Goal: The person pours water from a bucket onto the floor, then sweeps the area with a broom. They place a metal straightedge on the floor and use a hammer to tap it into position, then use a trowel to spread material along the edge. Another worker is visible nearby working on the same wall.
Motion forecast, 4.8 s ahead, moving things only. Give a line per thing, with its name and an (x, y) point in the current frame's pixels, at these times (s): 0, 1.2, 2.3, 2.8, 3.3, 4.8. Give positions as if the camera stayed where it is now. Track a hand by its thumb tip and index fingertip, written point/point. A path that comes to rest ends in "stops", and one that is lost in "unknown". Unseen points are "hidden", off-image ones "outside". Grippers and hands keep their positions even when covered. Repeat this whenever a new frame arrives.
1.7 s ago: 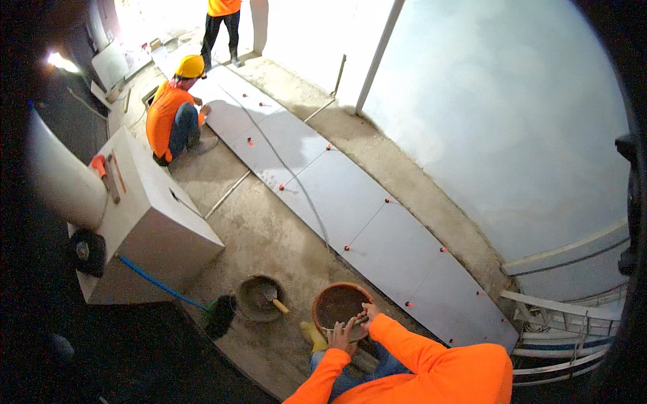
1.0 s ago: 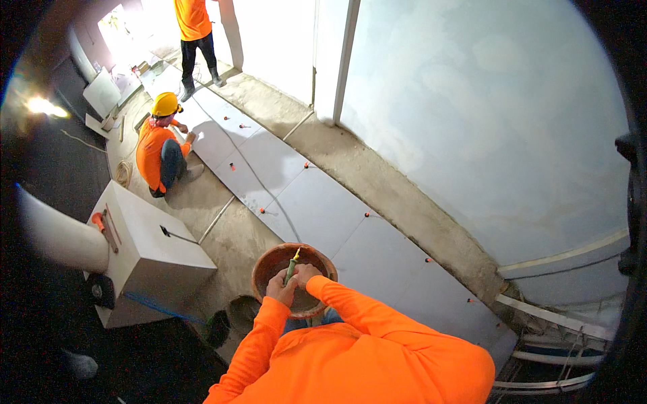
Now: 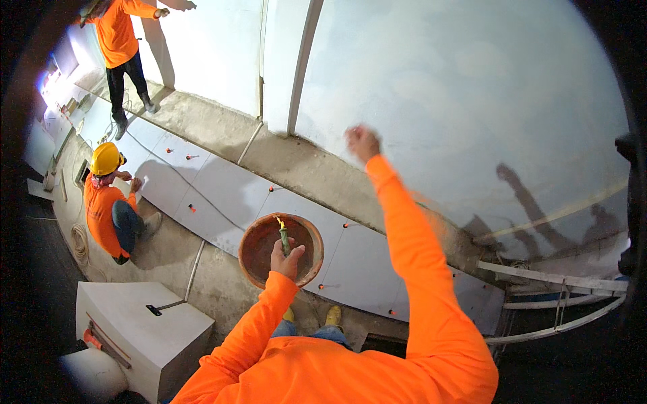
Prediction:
orange plastic bucket: (281, 251) (298, 252) (385, 265) (405, 275) (423, 285) (445, 307)
left hand: (301, 247)/(292, 242) (328, 248)/(318, 242) (398, 258)/(390, 251) (418, 272)/(411, 265) (437, 283)/(430, 275) (456, 310)/(451, 304)
right hand: (346, 131)/(349, 139) (299, 260)/(303, 260) (415, 210)/(410, 206) (367, 271)/(370, 275) (436, 258)/(437, 255) (488, 269)/(486, 270)

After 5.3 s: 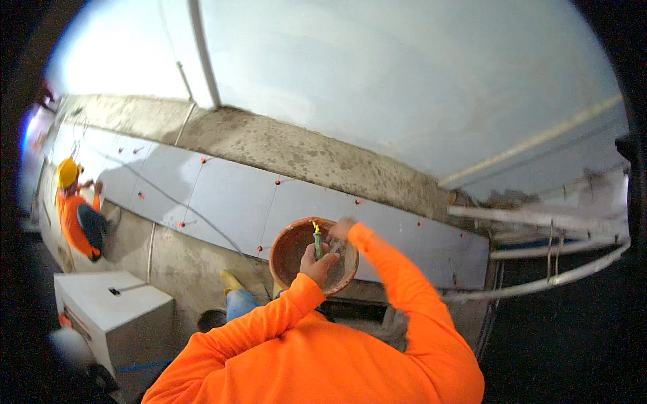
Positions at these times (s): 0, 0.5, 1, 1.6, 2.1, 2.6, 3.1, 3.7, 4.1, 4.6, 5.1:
orange plastic bucket: (313, 257) (272, 252) (257, 258) (244, 295) (244, 291) (238, 294) stops
green broom with blue handle: (152, 366) (152, 366) (152, 366) (152, 366) (152, 366) (152, 366) (160, 363) (195, 292) (198, 212) (134, 144) (149, 139)
left hand: (335, 254)/(327, 247) (299, 241)/(288, 237) (279, 251)/(267, 246) (259, 292)/(254, 293) (260, 289)/(257, 291) (207, 315)/(200, 318) (157, 366)/(158, 370) (249, 291)/(253, 281) (217, 245)/(205, 227) (167, 317)/(163, 314) (151, 297)/(151, 295)
right hand: (335, 223)/(342, 228) (276, 107)/(272, 110) (270, 214)/(267, 210) (308, 182)/(307, 163) (335, 301)/(335, 293) (334, 318)/(340, 315) (319, 297)/(324, 297) (265, 287)/(261, 280) (257, 255)/(257, 245) (154, 172)/(156, 169) (160, 174)/(168, 169)

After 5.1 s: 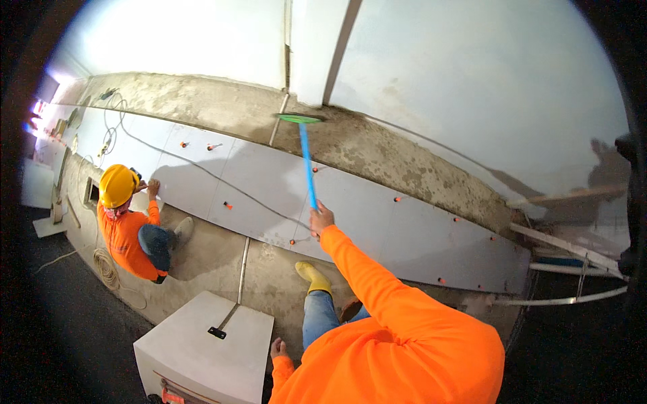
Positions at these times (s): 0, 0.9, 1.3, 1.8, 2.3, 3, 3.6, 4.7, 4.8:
green broom with blue handle: (308, 169) (370, 200) (305, 156) (335, 161) (349, 162) (348, 164) (366, 169) (423, 186) (395, 181)
left hand: (282, 340)/(277, 336) (259, 335)/(254, 330) (264, 348)/(260, 344) (270, 352)/(264, 346) (277, 355)/(264, 348) (289, 351)/(284, 345) (287, 352)/(281, 346) (292, 354)/(287, 350) (295, 352)/(290, 348)
right hand: (311, 210)/(315, 201) (364, 220)/(362, 219) (317, 195)/(320, 185) (327, 193)/(335, 186) (344, 200)/(350, 194) (358, 211)/(361, 203) (372, 214)/(375, 207) (411, 222)/(414, 219) (397, 227)/(400, 220)

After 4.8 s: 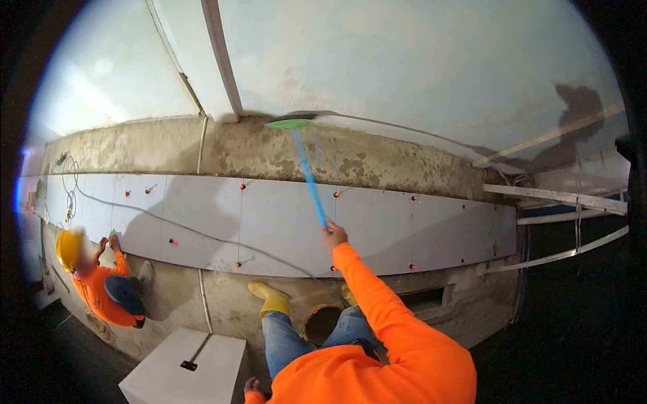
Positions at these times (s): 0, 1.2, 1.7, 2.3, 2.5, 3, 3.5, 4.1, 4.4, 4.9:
green broom with blue handle: (308, 175) (355, 202) (369, 227) (360, 205) (361, 191) (355, 182) (332, 183) (216, 225) (186, 165) (186, 85)
trowel with wooden handle: hidden hidden (316, 361) (316, 361) (316, 361) (325, 357) (323, 390) (225, 217) (199, 152) (211, 79)
left hand: (254, 374)/(250, 370) (264, 364)/(260, 360) (304, 385)/(301, 383) (360, 360)/(356, 360) (351, 363)/(347, 363) (336, 360)/(333, 361) (328, 383)/(326, 385) (230, 244)/(238, 232) (209, 159)/(213, 159) (213, 76)/(212, 82)
right hand: (322, 225)/(326, 216) (372, 242)/(370, 237) (380, 260)/(386, 267) (406, 239)/(411, 240) (414, 228)/(417, 228) (415, 230)/(421, 230) (405, 251)/(413, 252) (282, 270)/(290, 282) (237, 152)/(245, 170) (214, 64)/(220, 80)

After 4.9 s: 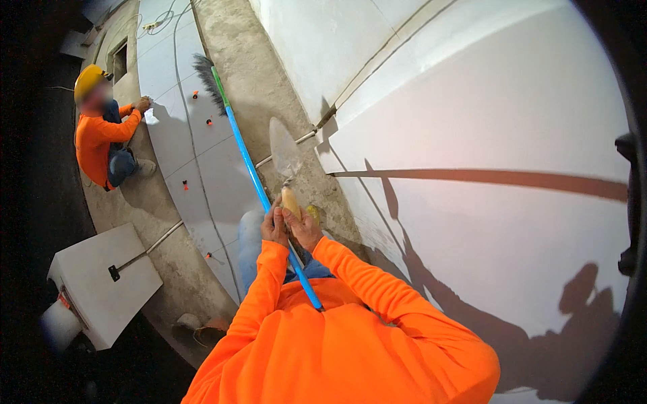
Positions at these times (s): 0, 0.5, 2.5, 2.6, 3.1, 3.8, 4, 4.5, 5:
green broom with blue handle: (255, 180) (217, 123) (208, 106) (209, 106) (235, 128) (268, 62) (268, 46) (279, 95) (279, 95)
trowel with wooden handle: (287, 180) (278, 139) (306, 96) (305, 97) (310, 123) (314, 86) (315, 87) (236, 153) (215, 123)
left hand: (279, 209)/(278, 199) (231, 110)/(232, 97) (208, 77)/(213, 71) (210, 76)/(215, 71) (231, 103)/(238, 97) (274, 35)/(271, 39) (277, 18)/(273, 22) (263, 24)/(261, 25) (273, 51)/(276, 54)
right hand: (283, 212)/(283, 210) (270, 151)/(281, 165) (303, 104)/(318, 119) (301, 106)/(317, 120) (313, 129)/(320, 130) (306, 86)/(307, 86) (297, 85)/(305, 88) (224, 136)/(225, 145) (207, 109)/(209, 119)

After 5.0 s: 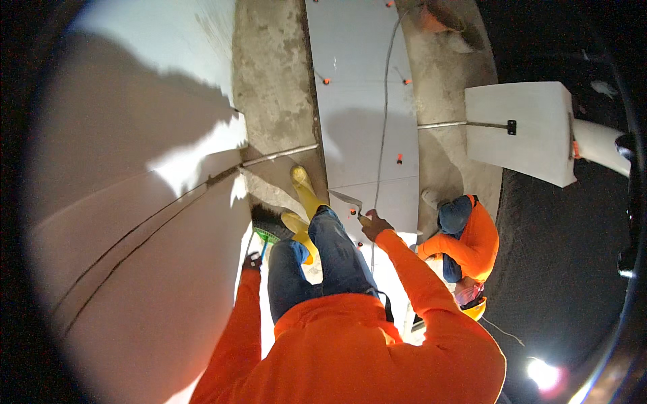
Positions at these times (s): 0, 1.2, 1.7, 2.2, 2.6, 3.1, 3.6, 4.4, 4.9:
trowel with wooden handle: (359, 211) (328, 156) (310, 160) (313, 157) (324, 143) (320, 146) (316, 146) (313, 138) (310, 135)
left hand: (260, 256)/(258, 252) (248, 164)/(248, 157) (247, 164)/(249, 155) (249, 162)/(250, 154) (253, 163)/(254, 154) (259, 170)/(258, 163) (261, 169)/(260, 163) (252, 169)/(249, 162) (256, 165)/(258, 159)
right hand: (363, 228)/(366, 216) (333, 167)/(336, 162) (315, 173)/(316, 166) (316, 169)/(318, 163) (328, 153)/(333, 151) (323, 154)/(325, 149) (319, 153)/(322, 148) (309, 151)/(313, 145) (309, 148)/(310, 142)

